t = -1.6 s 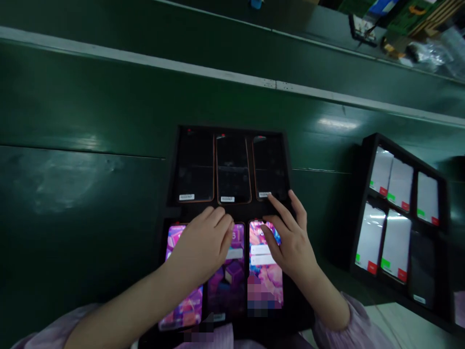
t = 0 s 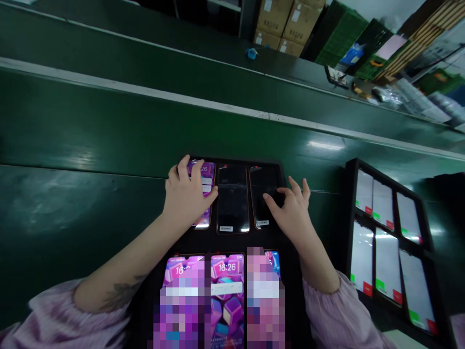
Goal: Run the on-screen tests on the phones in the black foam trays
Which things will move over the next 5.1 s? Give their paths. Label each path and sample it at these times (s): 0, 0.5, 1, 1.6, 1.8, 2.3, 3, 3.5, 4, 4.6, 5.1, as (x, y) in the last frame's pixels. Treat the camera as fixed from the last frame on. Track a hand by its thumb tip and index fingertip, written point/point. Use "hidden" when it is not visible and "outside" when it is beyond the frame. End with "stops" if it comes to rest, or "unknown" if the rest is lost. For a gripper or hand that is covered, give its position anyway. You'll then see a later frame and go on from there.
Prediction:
left hand: (210, 184)/(199, 161) (210, 184)/(199, 162) (189, 197)/(179, 164) (189, 167)/(180, 151) (186, 171)/(182, 156) (190, 189)/(179, 167) (190, 203)/(181, 169) (190, 206)/(182, 170) (195, 208)/(188, 172) (199, 202)/(178, 166) (196, 180)/(181, 159)
right hand: (261, 192)/(271, 192) (246, 198)/(268, 189) (242, 217)/(238, 207) (275, 202)/(264, 204) (275, 198)/(268, 192) (271, 201)/(263, 196) (274, 200)/(264, 200) (248, 228)/(237, 226) (255, 216)/(243, 210) (276, 213)/(265, 220) (274, 202)/(260, 201)

